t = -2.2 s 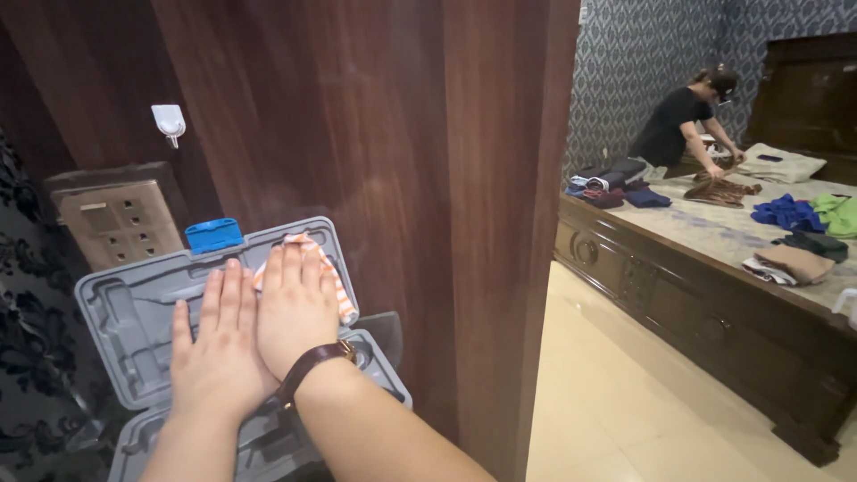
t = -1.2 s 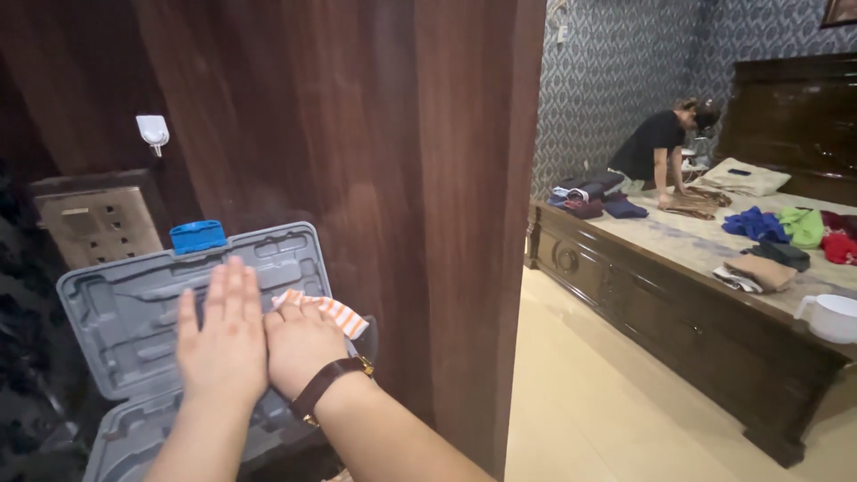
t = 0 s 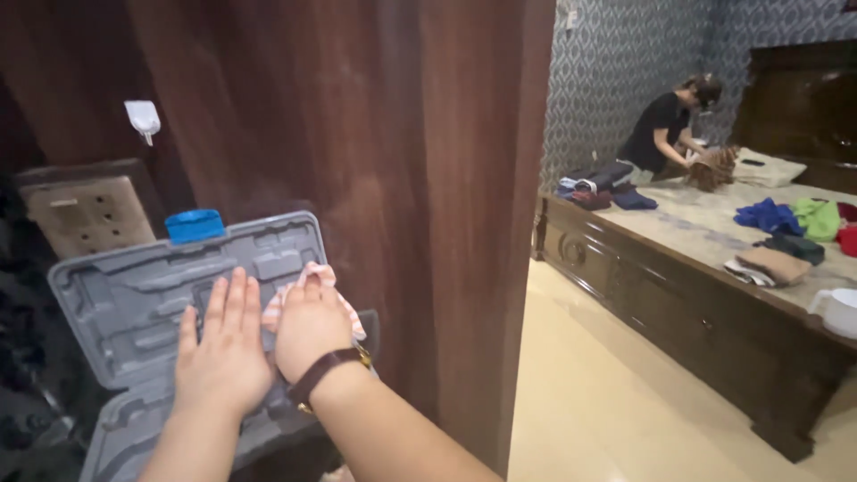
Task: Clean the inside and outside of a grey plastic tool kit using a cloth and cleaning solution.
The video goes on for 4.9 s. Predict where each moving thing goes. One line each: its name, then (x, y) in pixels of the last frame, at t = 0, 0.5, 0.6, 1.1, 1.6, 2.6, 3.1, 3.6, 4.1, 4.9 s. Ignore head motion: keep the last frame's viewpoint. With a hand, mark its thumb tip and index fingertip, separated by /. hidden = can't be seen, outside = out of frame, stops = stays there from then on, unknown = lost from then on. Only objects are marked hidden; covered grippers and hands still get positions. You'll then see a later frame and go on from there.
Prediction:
orange and white striped cloth: (313, 297) (310, 303) (308, 307) (292, 314) (251, 322) (206, 328) (178, 366) (109, 273) (144, 309) (139, 313)
left hand: (272, 344)/(250, 277) (264, 325)/(250, 278) (268, 331)/(250, 280) (248, 369)/(200, 305) (222, 371)/(162, 321) (177, 363)/(126, 322) (160, 411)/(76, 360) (162, 396)/(40, 362) (145, 406)/(55, 361) (167, 409)/(64, 363)
right hand: (279, 316)/(298, 275) (277, 323)/(278, 314) (270, 338)/(264, 327) (270, 366)/(277, 310) (253, 366)/(231, 339) (182, 356)/(187, 341) (210, 382)/(183, 376) (91, 351)/(54, 302) (130, 384)/(108, 359) (130, 377)/(107, 356)

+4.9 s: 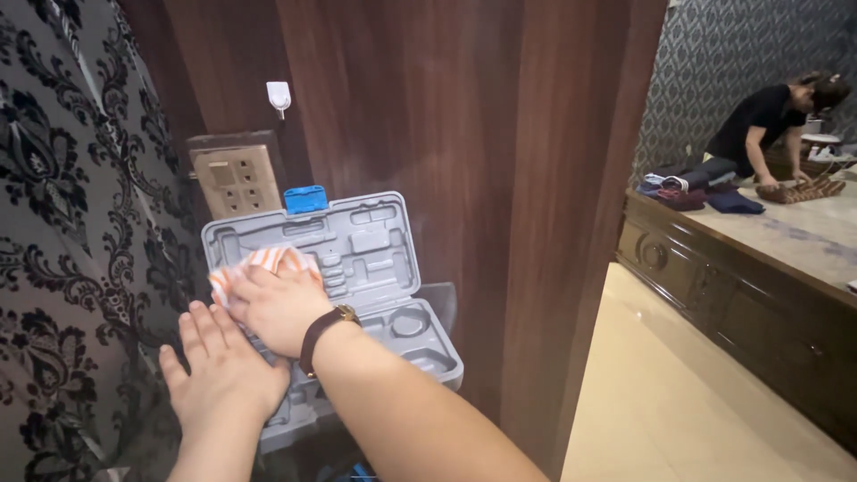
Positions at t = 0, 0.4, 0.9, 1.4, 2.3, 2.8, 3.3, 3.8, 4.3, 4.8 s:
orange and white striped cloth: (262, 272) (253, 266) (269, 288) (330, 264) (315, 242) (317, 250) (280, 225) (270, 239) (309, 252) (331, 276)
left hand: (279, 354)/(209, 304) (270, 350)/(218, 302) (268, 351)/(220, 308) (265, 356)/(224, 306) (331, 313)/(261, 260) (331, 324)/(256, 271) (336, 320)/(252, 272) (332, 334)/(277, 275) (331, 324)/(259, 272) (318, 312)/(257, 270)
right hand: (254, 323)/(237, 304) (254, 308)/(230, 281) (258, 314)/(251, 287) (308, 277)/(315, 257) (276, 271)/(275, 231) (283, 268)/(282, 234) (282, 251)/(279, 227) (245, 284)/(222, 249) (310, 281)/(286, 236) (325, 313)/(313, 281)

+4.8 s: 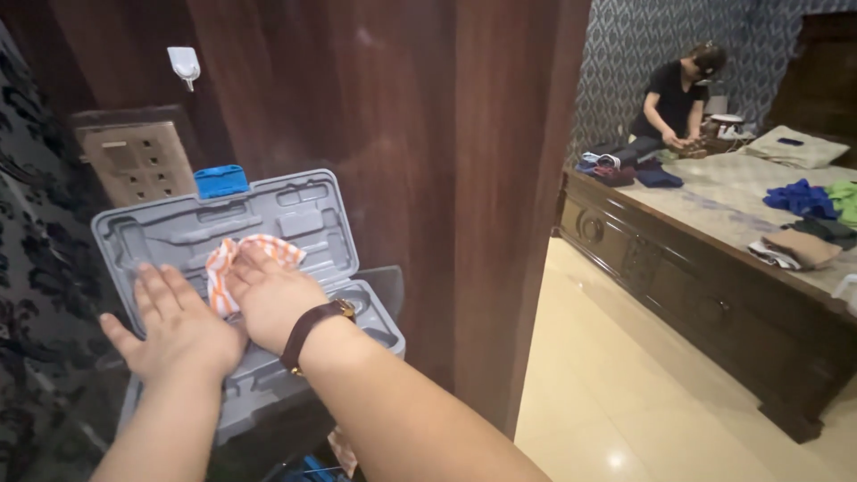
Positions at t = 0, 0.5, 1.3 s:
orange and white striped cloth: (248, 268) (261, 289) (283, 204)
left hand: (237, 308)/(159, 265) (261, 309)/(181, 255) (294, 305)/(230, 227)
right hand: (242, 309)/(227, 274) (277, 303)/(266, 297) (258, 239)/(248, 225)

